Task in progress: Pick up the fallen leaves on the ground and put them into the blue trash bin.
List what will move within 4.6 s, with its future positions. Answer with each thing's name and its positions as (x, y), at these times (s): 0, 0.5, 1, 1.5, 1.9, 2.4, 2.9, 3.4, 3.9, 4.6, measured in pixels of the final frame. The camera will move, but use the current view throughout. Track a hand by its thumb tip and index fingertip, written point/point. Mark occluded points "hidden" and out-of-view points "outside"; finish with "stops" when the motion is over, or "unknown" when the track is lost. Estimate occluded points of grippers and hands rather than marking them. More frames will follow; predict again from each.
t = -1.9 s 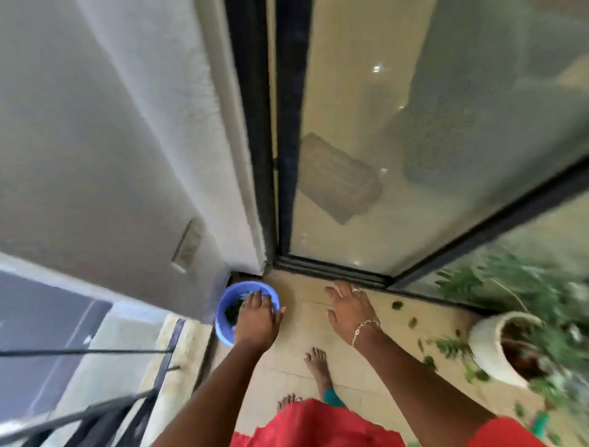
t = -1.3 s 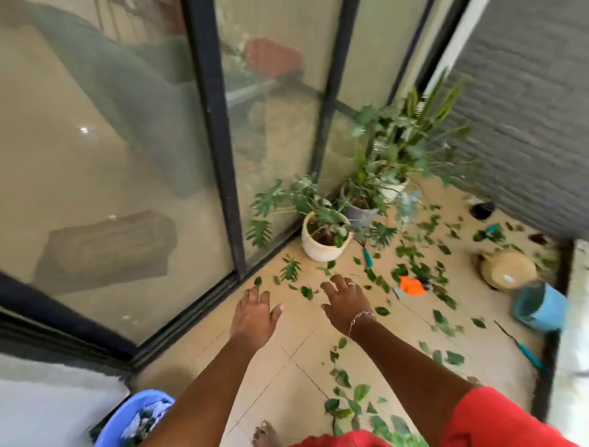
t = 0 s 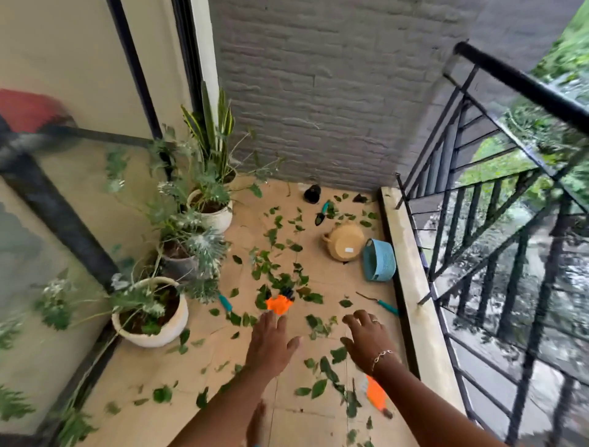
left hand: (300, 332)/(282, 310) (292, 228)/(281, 221) (317, 170)/(308, 166) (318, 144)/(312, 145) (311, 130)/(310, 132) (334, 122)/(334, 125) (327, 155)/(328, 158) (328, 184)/(330, 185) (347, 187)/(349, 189) (317, 199)/(310, 203)
right hand: (339, 335)/(341, 315) (323, 241)/(325, 233) (343, 169)/(344, 167) (348, 147)/(350, 145) (341, 133)/(344, 133) (365, 134)/(369, 136) (350, 160)/(353, 163) (328, 196)/(329, 195) (320, 201)/(319, 200) (320, 201)/(319, 204)

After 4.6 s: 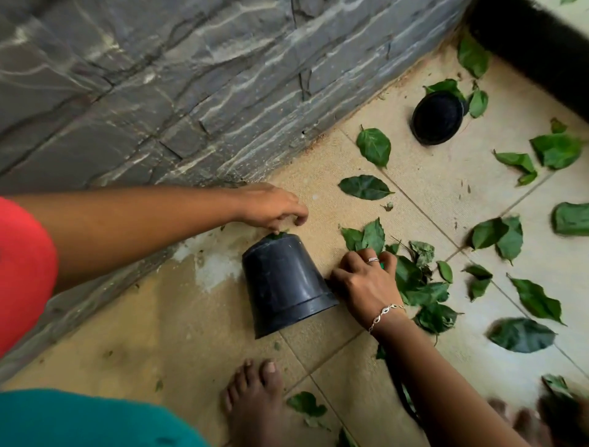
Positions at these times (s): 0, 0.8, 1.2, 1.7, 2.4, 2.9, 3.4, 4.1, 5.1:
bunch of green leaves: (410, 275) (289, 233) (294, 227) (294, 256) (319, 230) (315, 246) (319, 245) (425, 163) (361, 233)
black plastic flower pot: (286, 283) (286, 283) (286, 283) (286, 283) (281, 298) (268, 312) stops
left hand: (302, 264)/(279, 272) (289, 212)/(304, 211) (292, 214)/(299, 208) (291, 245)/(293, 245) (286, 352)/(289, 378) (280, 289)/(280, 290) (257, 349)/(264, 352) (429, 149)/(462, 142) (367, 228)/(355, 220)
right hand: (332, 277)/(338, 286) (326, 277)/(320, 269) (326, 267)/(317, 265) (297, 246)/(295, 238) (330, 229)/(318, 225) (323, 244)/(313, 240) (327, 242)/(319, 237) (442, 149)/(424, 145) (423, 273)/(401, 272)

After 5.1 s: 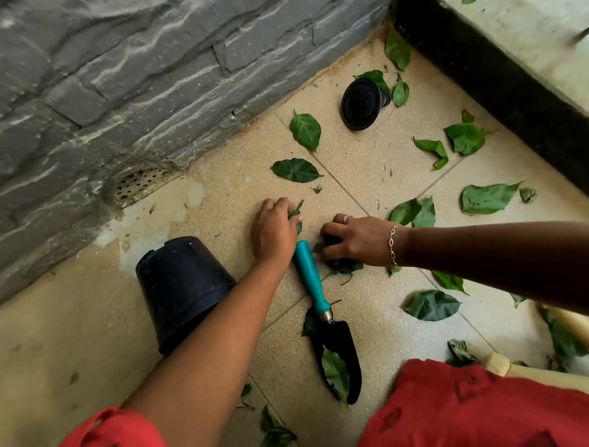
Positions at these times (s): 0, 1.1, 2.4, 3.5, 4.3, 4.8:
bunch of green leaves: (295, 218) (312, 199) (317, 188) (369, 224) (391, 236) (385, 244)
left hand: (297, 210)/(287, 203) (298, 174)/(322, 166) (323, 187)/(320, 178) (355, 183)/(372, 205) (397, 175)/(407, 205) (407, 226)/(393, 222)
right hand: (346, 252)/(328, 252) (308, 199)/(304, 189) (374, 241)/(355, 243) (373, 230)/(361, 211) (399, 213)/(388, 209) (434, 289)/(409, 227)

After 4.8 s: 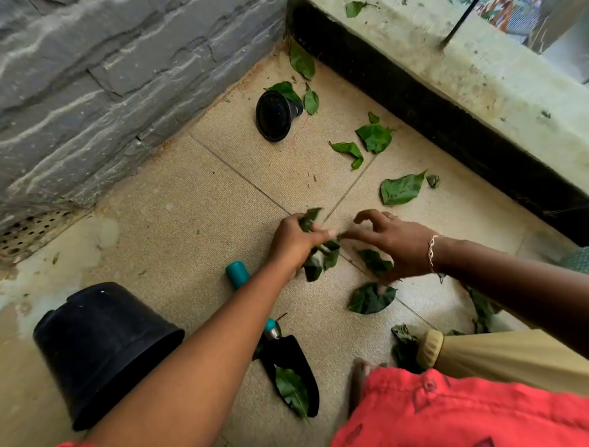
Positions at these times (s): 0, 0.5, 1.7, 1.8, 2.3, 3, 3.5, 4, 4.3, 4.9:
bunch of green leaves: (318, 249) (323, 252) (322, 247) (326, 243) (325, 222) (308, 205) (285, 217) (317, 200) (297, 199) (302, 178)
left hand: (335, 227)/(322, 226) (327, 239)/(326, 240) (335, 223)/(335, 225) (338, 216)/(341, 221) (323, 191)/(329, 202) (303, 164)/(316, 185) (297, 184)/(292, 197) (320, 159)/(322, 180) (309, 173)/(305, 179) (304, 138)/(317, 150)
right hand: (371, 282)/(340, 227) (362, 255)/(359, 250) (331, 230)/(336, 223) (335, 227)/(341, 220) (390, 198)/(382, 178) (310, 208)/(298, 195) (328, 223)/(323, 223) (316, 173)/(315, 155) (346, 162)/(347, 133) (299, 151)/(299, 145)

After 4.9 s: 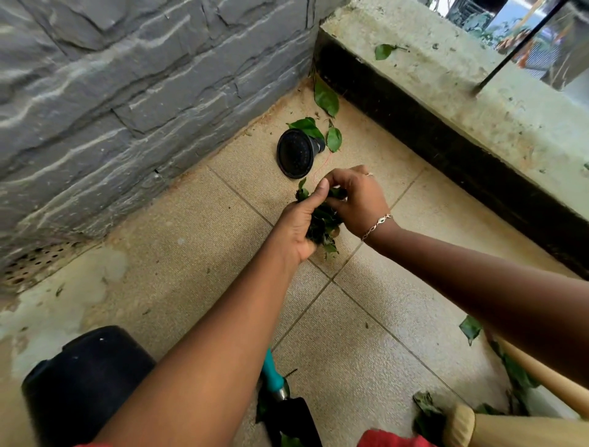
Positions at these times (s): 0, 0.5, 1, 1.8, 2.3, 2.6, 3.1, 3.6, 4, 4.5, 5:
bunch of green leaves: (322, 221) (273, 192) (278, 192) (301, 197) (288, 218) (288, 228) (277, 241) (298, 285) (292, 312) (246, 324) (239, 324)
left hand: (327, 181)/(340, 193) (268, 194)/(272, 183) (273, 191)/(277, 173) (305, 167)/(306, 171) (296, 180)/(296, 194) (300, 203)/(296, 204) (286, 213)/(291, 218) (312, 259)/(314, 267) (322, 304)/(309, 290) (258, 307)/(274, 297) (246, 289)/(250, 302)
right hand: (321, 192)/(321, 186) (352, 145)/(316, 99) (329, 147)/(293, 134) (305, 180)/(302, 160) (387, 87)/(375, 88) (338, 198)/(332, 192) (313, 204)/(307, 204) (313, 278)/(303, 257) (311, 381)/(321, 298) outside/(313, 441) (259, 389)/(252, 383)

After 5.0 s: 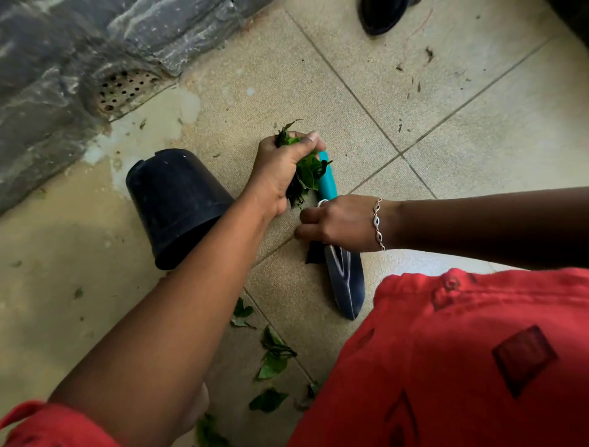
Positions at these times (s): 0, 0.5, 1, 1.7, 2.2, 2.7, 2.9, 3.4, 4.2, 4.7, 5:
bunch of green leaves: (305, 170) (302, 167) (394, 107) hidden hidden hidden hidden hidden hidden hidden hidden
garden trowel with teal handle: (335, 235) (357, 212) (357, 212) (357, 212) (357, 212) hidden hidden hidden hidden hidden hidden
left hand: (315, 138)/(319, 148) (299, 115)/(302, 141) (373, 75)/(392, 80) unknown
right hand: (316, 229)/(307, 231) (318, 221)/(323, 225) (416, 101)/(412, 84) unknown

